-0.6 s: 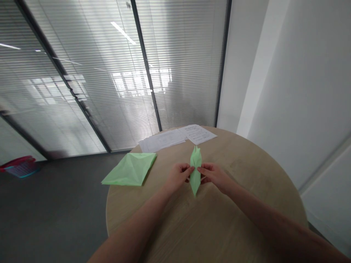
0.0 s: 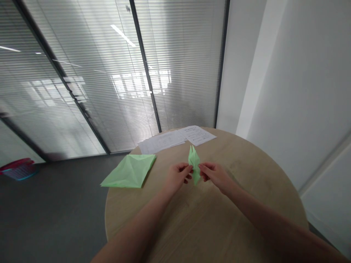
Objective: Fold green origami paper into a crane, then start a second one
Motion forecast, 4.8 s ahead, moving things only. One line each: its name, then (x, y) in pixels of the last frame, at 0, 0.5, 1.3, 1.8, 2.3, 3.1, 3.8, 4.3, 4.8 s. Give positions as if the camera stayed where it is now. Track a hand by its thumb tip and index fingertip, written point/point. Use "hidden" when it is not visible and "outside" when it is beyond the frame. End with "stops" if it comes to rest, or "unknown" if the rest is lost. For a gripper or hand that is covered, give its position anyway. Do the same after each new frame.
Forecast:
green origami paper crane: (195, 165) (194, 160) (194, 166) (194, 170) (195, 173) (196, 172) (193, 165) stops
left hand: (193, 166)/(194, 171) (192, 167)/(189, 160) (192, 165)/(195, 170) (191, 165)/(190, 176) (193, 167)/(191, 178) (200, 172)/(198, 175) (193, 170)/(192, 172) stops
right hand: (198, 165)/(197, 171) (197, 168)/(198, 168) (193, 171)/(192, 170) (194, 170)/(196, 175) (196, 167)/(197, 173) (200, 163)/(199, 164) (202, 163)/(200, 163) (201, 166)/(201, 165) (201, 167)/(201, 167)

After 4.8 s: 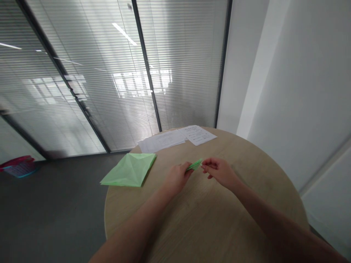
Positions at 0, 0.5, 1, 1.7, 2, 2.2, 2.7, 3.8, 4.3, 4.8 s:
green origami paper crane: (194, 166) (196, 167) (197, 170) (199, 172) (199, 171) (199, 172) (199, 170) (194, 162) (197, 161) (197, 162)
left hand: (192, 171)/(192, 171) (191, 171)/(191, 172) (200, 174)/(197, 175) (202, 176)/(199, 178) (202, 175)/(200, 177) (202, 175)/(200, 177) (201, 172)/(198, 178) (195, 167)/(195, 170) (196, 169)/(197, 169) (196, 170)/(196, 169)
right hand: (201, 167)/(201, 167) (206, 166)/(207, 168) (204, 163)/(203, 162) (205, 161)/(204, 162) (206, 159)/(204, 156) (203, 162)/(202, 164) (204, 160)/(204, 161) (197, 169)/(196, 169) stops

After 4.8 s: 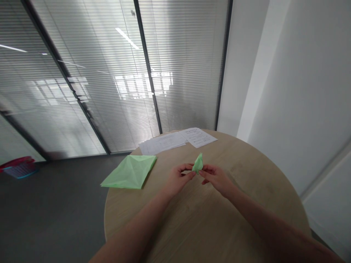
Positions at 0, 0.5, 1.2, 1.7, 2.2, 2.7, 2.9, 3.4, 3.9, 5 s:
green origami paper crane: (198, 164) (197, 164) (201, 176) (196, 165) (197, 164) (198, 165) (198, 166) (199, 169) (201, 171) (194, 166)
left hand: (197, 173)/(197, 172) (196, 173)/(192, 171) (192, 176)/(197, 177) (198, 172)/(195, 170) (196, 170)/(194, 164) (197, 171)/(195, 169) (200, 173)/(196, 169) (202, 176)/(199, 172) (204, 178)/(199, 174) (197, 173)/(192, 170)
right hand: (198, 172)/(196, 172) (198, 174)/(197, 173) (201, 177)/(199, 174) (199, 172)/(204, 167) (199, 170)/(204, 166) (199, 171)/(199, 165) (198, 173)/(197, 169) (198, 170)/(198, 170) (199, 169)/(203, 174) (196, 175)/(194, 169)

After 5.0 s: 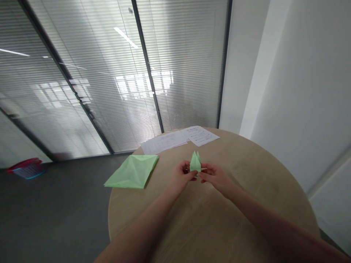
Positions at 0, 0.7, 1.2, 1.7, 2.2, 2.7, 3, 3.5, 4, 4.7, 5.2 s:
left hand: (199, 172)/(194, 168) (194, 171)/(196, 170) (198, 172)/(195, 172) (196, 171)/(197, 170) (196, 168)/(195, 166) (196, 168)/(193, 163) (197, 169)/(192, 161) (198, 167)/(197, 165) (196, 166)/(196, 165) (195, 169)/(196, 170) (195, 165)/(196, 166)
right hand: (198, 174)/(195, 168) (201, 171)/(198, 169) (199, 173)/(200, 172) (198, 173)/(201, 170) (201, 171)/(195, 169) (200, 169)/(203, 154) (200, 169)/(203, 156) (201, 168)/(198, 159) (199, 169)/(197, 167) (201, 170)/(199, 170) (205, 168)/(201, 170)

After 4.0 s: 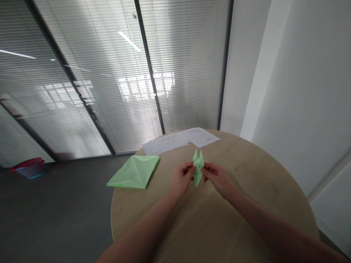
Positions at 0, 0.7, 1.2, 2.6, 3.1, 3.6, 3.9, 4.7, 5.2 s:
green origami paper crane: (198, 168) (199, 172) (202, 169) (199, 172) (199, 173) (200, 174) (200, 172) (199, 174) (201, 175)
left hand: (197, 167)/(198, 166) (196, 170)/(198, 171) (197, 166)/(198, 167) (199, 171)/(199, 176) (197, 170)/(197, 175) (198, 171)/(198, 174) (198, 172)/(198, 175) (198, 172)/(196, 176) (199, 172)/(199, 174)
right hand: (201, 170)/(198, 168) (202, 171)/(200, 171) (206, 169)/(203, 172) (200, 170)/(199, 176) (199, 173)/(201, 178) (199, 172)/(199, 179) (200, 171)/(200, 178) (199, 172)/(199, 178) (199, 173)/(197, 175)

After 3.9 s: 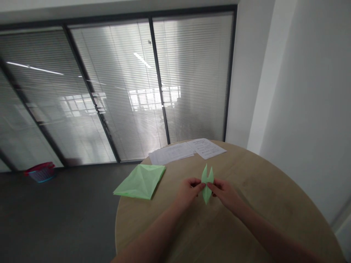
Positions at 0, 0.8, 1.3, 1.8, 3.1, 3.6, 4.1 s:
green origami paper crane: (207, 184) (206, 187) (208, 187) (209, 190) (208, 194) stops
left hand: (205, 184)/(205, 188) (205, 185)/(203, 188) (207, 185)/(206, 186) (201, 178)/(202, 180) (200, 179)/(200, 178) (199, 175)/(197, 171) (202, 177)/(202, 181)
right hand: (207, 183)/(207, 190) (206, 184)/(207, 191) (206, 185)/(205, 187) (206, 187)/(203, 188) (204, 191)/(207, 196) stops

